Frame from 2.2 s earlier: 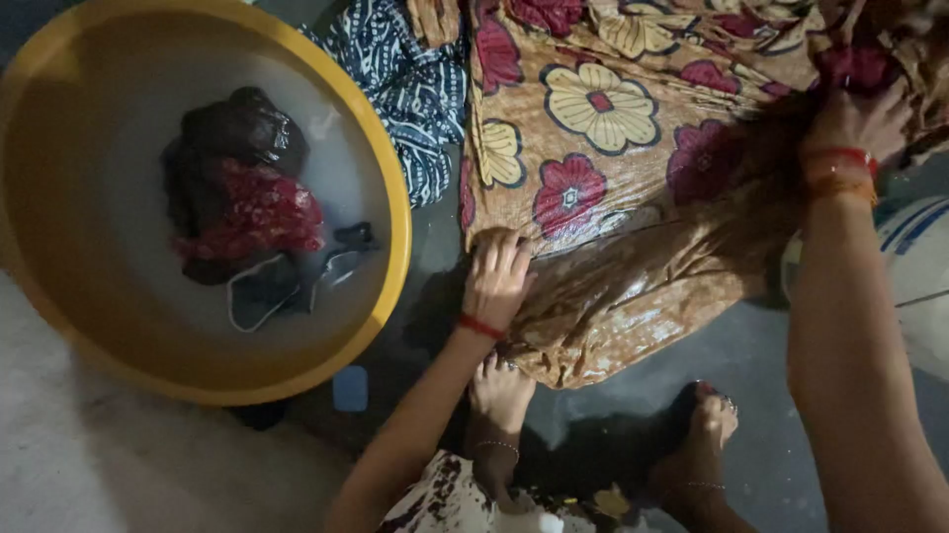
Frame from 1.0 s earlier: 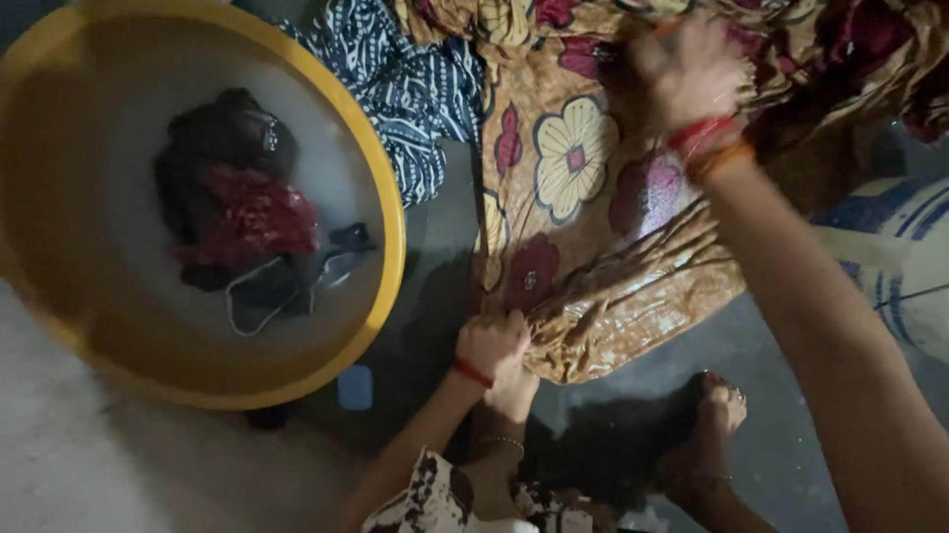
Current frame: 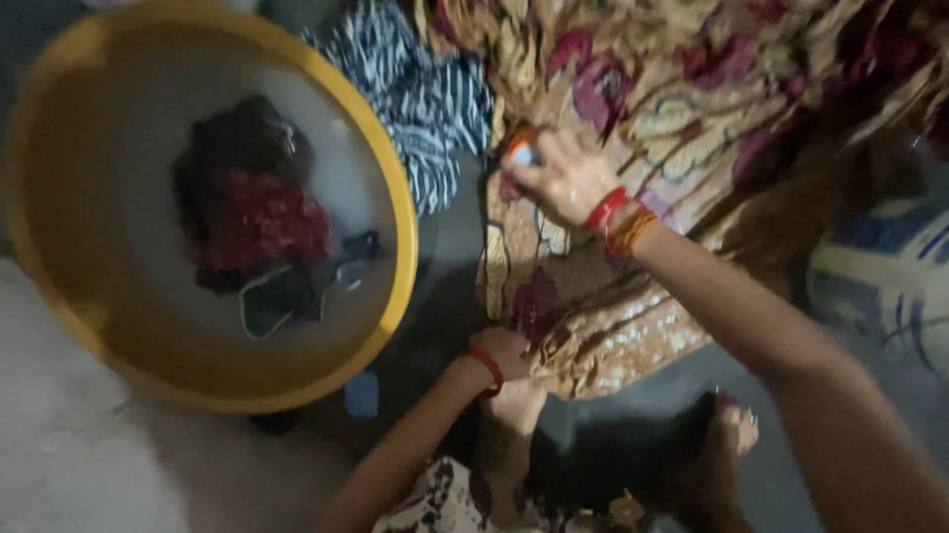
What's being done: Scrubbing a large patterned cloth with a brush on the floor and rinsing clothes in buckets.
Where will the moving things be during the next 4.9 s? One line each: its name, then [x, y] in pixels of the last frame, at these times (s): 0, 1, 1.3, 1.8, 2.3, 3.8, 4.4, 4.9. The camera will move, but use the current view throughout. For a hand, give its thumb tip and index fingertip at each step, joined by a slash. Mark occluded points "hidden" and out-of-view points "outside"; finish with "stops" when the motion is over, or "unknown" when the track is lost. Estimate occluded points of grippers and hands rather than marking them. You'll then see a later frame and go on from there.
brown floral cloth: [675, 178] [675, 175] [691, 163] [677, 149] [665, 147] [666, 155] [683, 162] [697, 171]
orange scrub brush: [525, 157] [777, 76] [544, 143] [540, 126] [644, 58] outside [665, 18] [865, 94]
left hand: [533, 351]/[517, 351] [557, 173]/[546, 119] [507, 165]/[500, 141] [525, 170]/[510, 165] [518, 170]/[501, 162] [543, 209]/[541, 217] [621, 238]/[617, 226] [494, 124]/[471, 84]
right hand: [544, 165]/[506, 157] [762, 74]/[772, 62] [563, 149]/[539, 136] [558, 132]/[536, 121] [639, 80]/[641, 44] outside [645, 35]/[636, 5] [835, 111]/[847, 83]

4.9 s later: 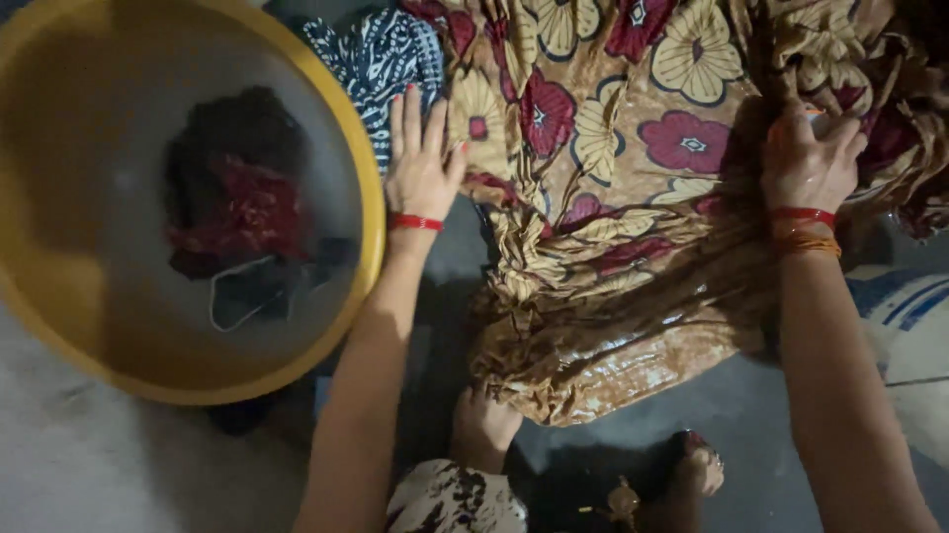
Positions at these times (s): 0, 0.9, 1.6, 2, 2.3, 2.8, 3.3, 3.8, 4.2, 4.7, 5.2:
brown floral cloth: [652, 192] [549, 172] [549, 172] [549, 172] [595, 170] [632, 164] [641, 145] [622, 156] [631, 162] [624, 174] [629, 166]
orange scrub brush: [808, 126] [540, 17] [486, 68] [557, 41] [539, 80] [498, 145] [476, 155] [672, 98] [500, 183] [488, 201] [466, 212]
left hand: [461, 142]/[439, 102] [201, 129]/[213, 104] [162, 105]/[185, 80] [210, 126]/[171, 96] [505, 115]/[500, 84] [470, 193]/[462, 176] [460, 200]/[461, 197] [478, 162]/[478, 142] [484, 238]/[483, 231] [474, 257]/[473, 256] [470, 277]/[468, 277]
right hand: [783, 140]/[792, 115] [550, 47]/[534, 11] [478, 84]/[468, 55] [548, 62]/[551, 6] [533, 103]/[518, 76] [510, 145]/[483, 134] [500, 143]/[499, 115] [658, 108]/[668, 80] [548, 175]/[538, 163] [495, 221]/[475, 210] [479, 224]/[471, 210]

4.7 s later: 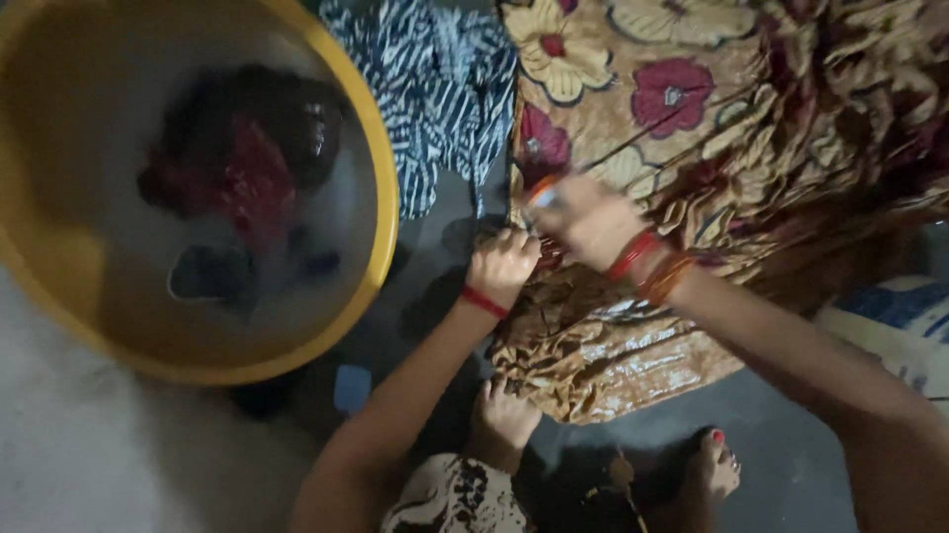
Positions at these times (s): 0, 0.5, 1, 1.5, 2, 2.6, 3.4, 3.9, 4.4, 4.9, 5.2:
brown floral cloth: [690, 185] [690, 179] [667, 181] [664, 179] [661, 183] [653, 174] [702, 175] [670, 169] [687, 188] [679, 188] [697, 193]
orange scrub brush: [547, 198] [528, 206] [701, 87] [636, 136] [710, 57] [619, 85] [612, 83] [560, 73] [612, 128] [627, 76] [671, 76]
left hand: [525, 251]/[524, 250] [515, 271]/[513, 271] [538, 182]/[533, 161] [520, 187]/[512, 167] [508, 176]/[496, 158] [548, 193]/[538, 165] [527, 231]/[516, 224] [436, 167]/[448, 155] [593, 88]/[592, 53] [459, 212]/[458, 212] [590, 182]/[580, 152]
right hand: [552, 218]/[533, 205] [538, 219]/[533, 204] [684, 91]/[692, 62] [624, 138]/[621, 111] [710, 90]/[703, 37] [632, 106]/[624, 68] [602, 129]/[601, 88] [561, 92]/[543, 58] [605, 149]/[608, 99] [648, 101]/[616, 84] [672, 82]/[729, 49]

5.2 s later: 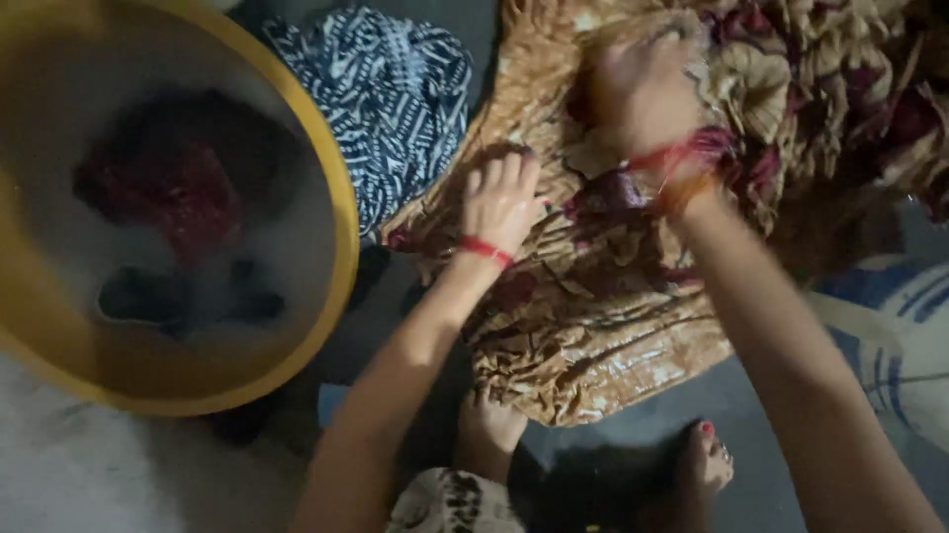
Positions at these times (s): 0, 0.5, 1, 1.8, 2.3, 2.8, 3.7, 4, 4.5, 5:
brown floral cloth: [652, 192] [647, 193] [642, 180] [639, 164] [659, 150] [672, 110] [669, 124] [670, 121] [660, 125] [666, 130]
orange scrub brush: [623, 71] [666, 83] [718, 24] [589, 98] [615, 87] [612, 81] [514, 165] [510, 171] [557, 127] [612, 87]
left hand: [540, 188]/[528, 158] [529, 207]/[543, 207] [534, 192]/[528, 190] [526, 225]/[490, 147] [522, 219]/[479, 152] [521, 217]/[474, 153] [509, 225]/[472, 163] [516, 220]/[469, 155] [519, 223]/[472, 162] [522, 226]/[476, 165]
right hand: [623, 77]/[680, 41] [670, 82]/[673, 57] [713, 39]/[712, 21] [596, 122]/[572, 98] [613, 105]/[592, 76] [595, 108]/[574, 72] [541, 157]/[533, 111] [533, 177]/[511, 156] [555, 156]/[540, 117] [629, 110]/[587, 68]

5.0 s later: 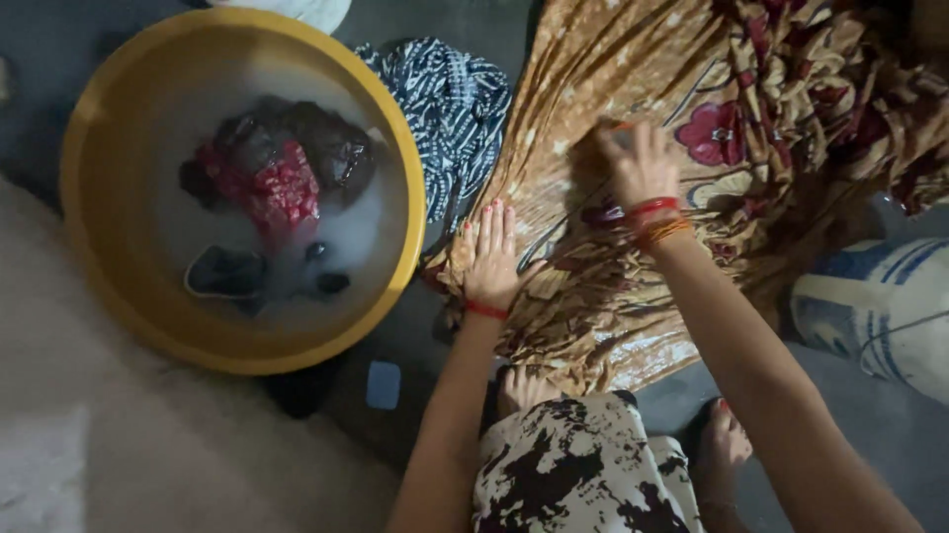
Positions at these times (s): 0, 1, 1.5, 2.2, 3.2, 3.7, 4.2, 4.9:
brown floral cloth: [675, 178] [669, 190] [652, 176] [653, 185] [646, 186] [644, 213] [656, 205] [674, 192]
orange scrub brush: [624, 142] [763, 98] [755, 95] [825, 96] [801, 81] [740, 169] [613, 192] [670, 146]
left hand: [547, 262]/[506, 207] [557, 263]/[515, 207] [605, 206]/[583, 148] [512, 174]/[511, 164] [550, 170]/[535, 160] [593, 106]/[591, 99] [574, 213]/[585, 200] [523, 195]/[531, 177]
right hand: [640, 161]/[602, 127] [737, 114]/[745, 92] [748, 108]/[735, 80] [800, 103]/[794, 80] [774, 118]/[771, 96] [736, 181]/[740, 155] [649, 174]/[644, 172] [681, 171]/[662, 151]

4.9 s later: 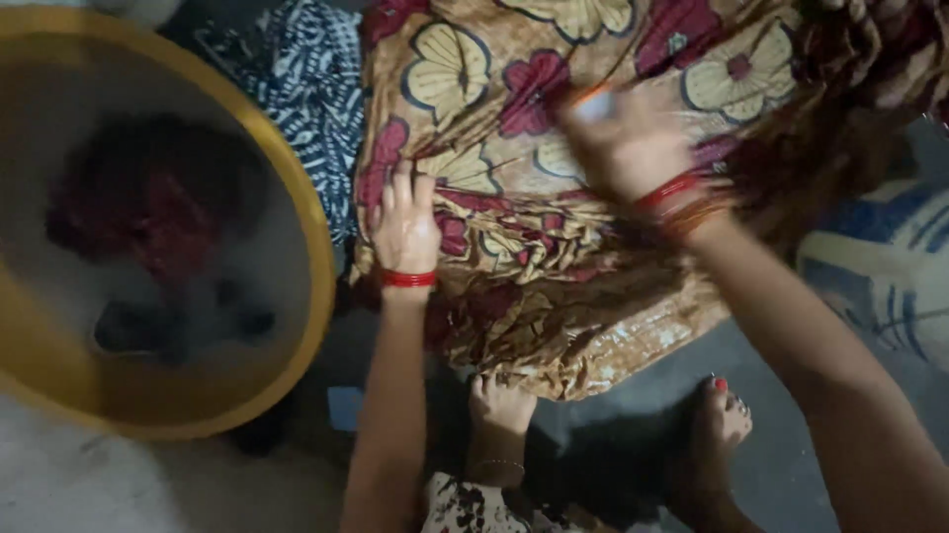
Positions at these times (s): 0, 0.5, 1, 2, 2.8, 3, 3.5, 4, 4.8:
brown floral cloth: [601, 170] [561, 178] [589, 215] [581, 205] [590, 206] [600, 207] [626, 191] [612, 181] [572, 197]
orange scrub brush: [593, 108] [517, 94] [546, 212] [451, 229] [537, 192] [740, 120] [690, 120] [544, 149] [752, 35]
left hand: [424, 199]/[429, 176] [473, 183]/[457, 135] [466, 149]/[457, 98] [224, 267]/[236, 260] [514, 212]/[493, 171] [509, 213]/[487, 168] [482, 215]/[456, 169] [474, 219]/[452, 170] [456, 233]/[435, 188]
right hand: [610, 137]/[585, 116] [555, 123]/[527, 101] [569, 196]/[531, 181] [448, 252]/[426, 217] [542, 212]/[524, 170] [715, 139]/[709, 97] [687, 155]/[665, 126] [569, 174]/[566, 163] [705, 51]/[724, 25]

